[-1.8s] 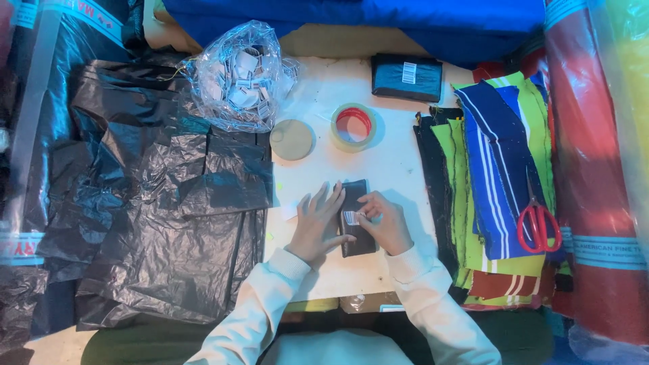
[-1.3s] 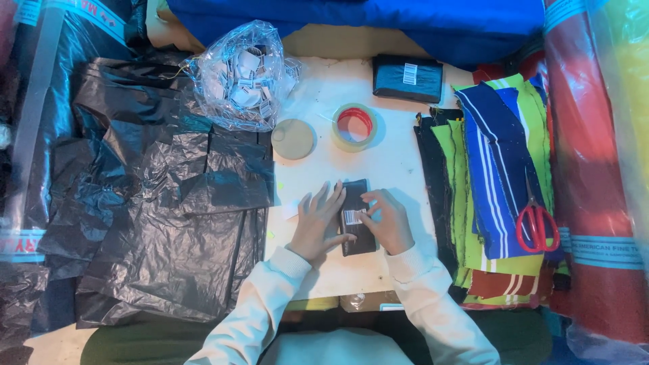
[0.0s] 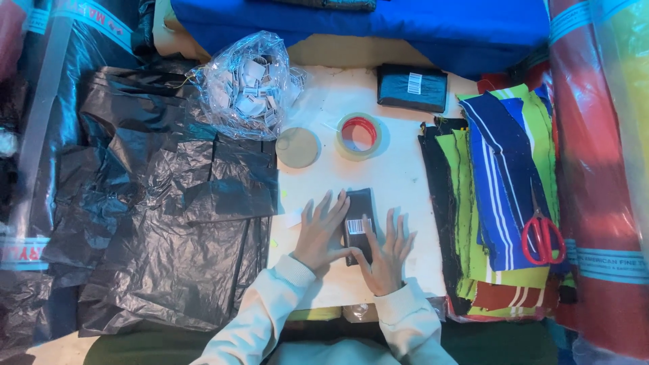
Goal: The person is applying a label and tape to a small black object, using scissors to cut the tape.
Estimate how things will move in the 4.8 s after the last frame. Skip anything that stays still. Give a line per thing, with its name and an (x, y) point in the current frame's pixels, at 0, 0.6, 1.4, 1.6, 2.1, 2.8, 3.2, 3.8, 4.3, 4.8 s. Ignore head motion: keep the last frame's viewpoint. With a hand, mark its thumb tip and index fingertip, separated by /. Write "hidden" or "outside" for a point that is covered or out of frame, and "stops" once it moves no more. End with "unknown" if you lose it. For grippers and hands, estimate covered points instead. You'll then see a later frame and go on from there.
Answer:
black wrapped package with barcode label: (359, 226) (360, 226) (360, 227) (360, 226) (379, 221) (408, 79) (413, 78) stops
left hand: (361, 249)/(349, 199) (359, 251)/(351, 199) (361, 248)/(350, 206) (363, 264)/(358, 232) (349, 233)/(342, 208) (354, 221)/(350, 195) (354, 221)/(349, 194) (354, 221)/(349, 194) (343, 223)/(347, 206) (216, 207)/(197, 187)
right hand: (349, 244)/(362, 215) (348, 261)/(339, 236) (367, 245)/(376, 224) (371, 249)/(384, 224) (385, 247)/(403, 230) (401, 111)/(408, 70) (415, 103)/(419, 76) (411, 104)/(431, 64) (376, 212)/(385, 191) (375, 247)/(383, 221)

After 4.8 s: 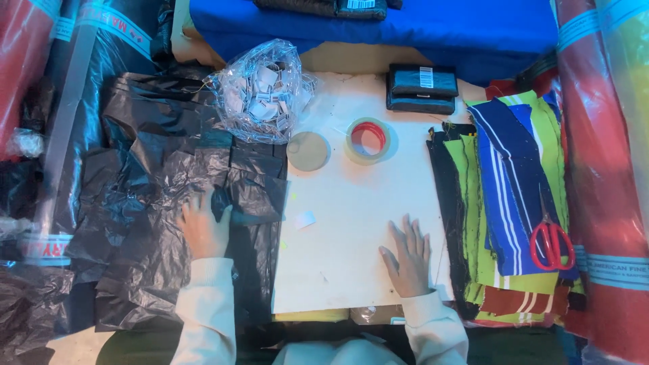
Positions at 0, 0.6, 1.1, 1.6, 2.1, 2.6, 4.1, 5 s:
navy fabric strip with white stripe: (515, 155) (515, 155) (515, 155) (518, 155) (560, 146) (364, 225) (349, 236) (356, 240)
black plastic wrapping sheet: (235, 201) (248, 211) (242, 205) (244, 203) (246, 199) (245, 205) stops
left hand: (227, 207)/(209, 188) (262, 267)/(243, 246) (252, 247)/(244, 220) (247, 244)/(241, 218) (257, 237)/(241, 211) (325, 236)/(340, 220) (323, 234)/(332, 206) (318, 239)/(331, 219)
right hand: (382, 249)/(390, 223) (495, 210)/(507, 202) (545, 231)/(557, 231) (506, 180)/(520, 169) (593, 142)/(590, 144) (346, 256)/(348, 258) (373, 221)/(381, 220) (395, 231)/(387, 214)

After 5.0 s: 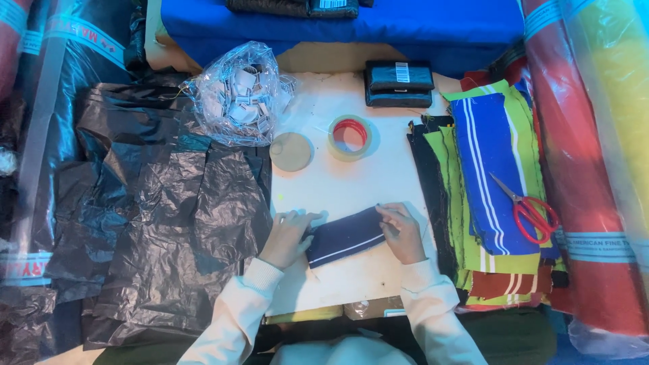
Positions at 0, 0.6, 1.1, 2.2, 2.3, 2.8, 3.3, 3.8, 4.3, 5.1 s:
navy fabric strip with white stripe: (345, 236) (352, 234) (352, 231) (355, 226) (358, 224) (344, 229) (340, 235) (334, 239) (333, 240) (349, 227)
left hand: (308, 238)/(320, 218) (336, 241)/(344, 217) (345, 252)/(328, 218) (367, 240)/(355, 209) (369, 236)/(357, 206) (336, 231)/(339, 236) (326, 233)/(325, 233) (317, 238)/(314, 238) (316, 239)/(308, 233) (355, 236)/(344, 210)
right hand: (384, 225)/(374, 209) (377, 226)/(368, 206) (355, 236)/(376, 204) (385, 224)/(389, 224) (383, 223)/(386, 222) (346, 242)/(344, 244) (343, 250)/(342, 244) (347, 239)/(341, 225) (340, 243)/(341, 218) (355, 234)/(362, 238)

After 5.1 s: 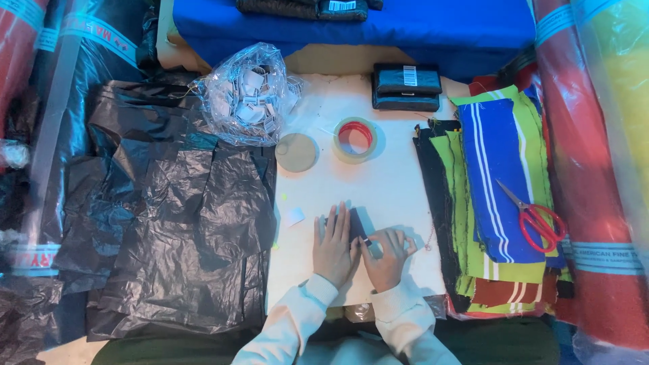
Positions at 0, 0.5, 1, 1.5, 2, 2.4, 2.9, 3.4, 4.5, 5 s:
navy fabric strip with white stripe: (353, 229) (345, 229) (343, 228) (341, 230) (345, 232) (364, 227) (404, 220) (377, 218) (354, 223) (351, 224)
black plastic wrapping sheet: (237, 206) (237, 206) (237, 206) (237, 206) (237, 206) (239, 204) (307, 198) (343, 220) (360, 215) (359, 216)
left hand: (358, 238)/(348, 211) (332, 216)/(332, 209) (334, 220)/(330, 217) (332, 219)/(330, 219) (332, 221)/(330, 220) (290, 213)/(260, 189) (327, 244)/(330, 210) (353, 246)/(337, 208) (355, 236)/(349, 208) (358, 240)/(349, 206)
right hand: (358, 236)/(366, 240) (352, 245)/(347, 249) (340, 238)/(341, 224) (329, 238)/(346, 205) (347, 238)/(355, 230) (367, 235)/(381, 218) (408, 227)/(411, 218) (382, 223)/(387, 212) (355, 230)/(360, 210) (360, 227)/(362, 214)

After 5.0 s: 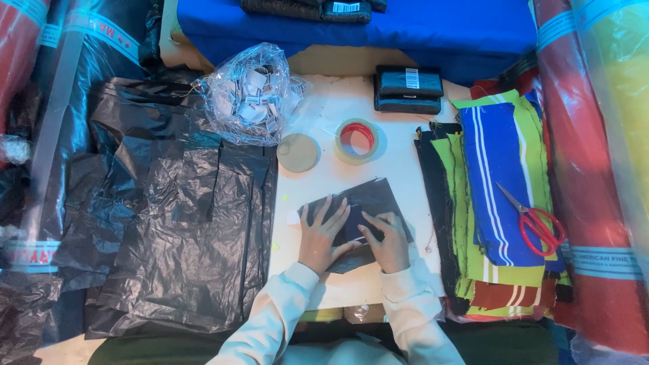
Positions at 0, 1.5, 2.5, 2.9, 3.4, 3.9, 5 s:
black plastic wrapping sheet: (360, 218) (336, 225) (338, 222) (352, 209) stops
left hand: (359, 242)/(350, 208) (337, 229)/(321, 205) (348, 233)/(339, 226) (349, 233)/(350, 222) (348, 234)/(342, 226) (333, 232)/(325, 232) (353, 250)/(350, 225)
right hand: (360, 229)/(363, 216) (334, 254)/(341, 242) (359, 232)/(355, 217) (362, 240)/(359, 229) (363, 234)/(362, 219) (363, 235)/(365, 224) (370, 236)/(371, 228)

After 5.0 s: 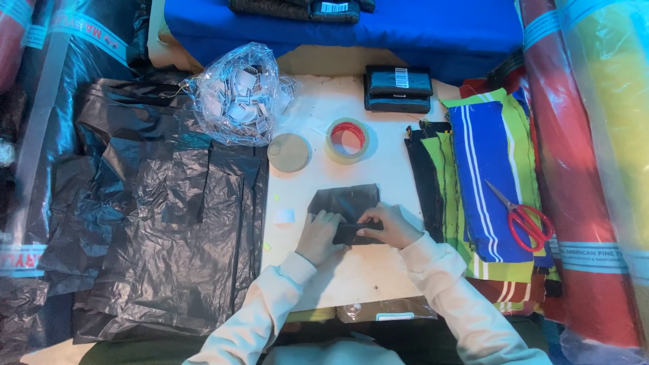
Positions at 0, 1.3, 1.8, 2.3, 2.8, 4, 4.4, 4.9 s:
black plastic wrapping sheet: (346, 212) (347, 216) (348, 217) (343, 218) (340, 218) (346, 222) (346, 236) (352, 241)
left hand: (343, 248)/(341, 223) (344, 249)/(341, 227) (346, 249)/(343, 225) (344, 248)/(342, 231) (345, 254)/(343, 239) (335, 233)/(340, 187) (336, 235)/(332, 235) (338, 258)/(338, 241)
right hand: (360, 234)/(362, 226) (362, 233)/(363, 229) (375, 220)/(371, 217) (352, 218)/(338, 211) (345, 221)/(337, 205) (352, 216)/(355, 209) (354, 238)/(351, 228) (357, 250)/(351, 245)

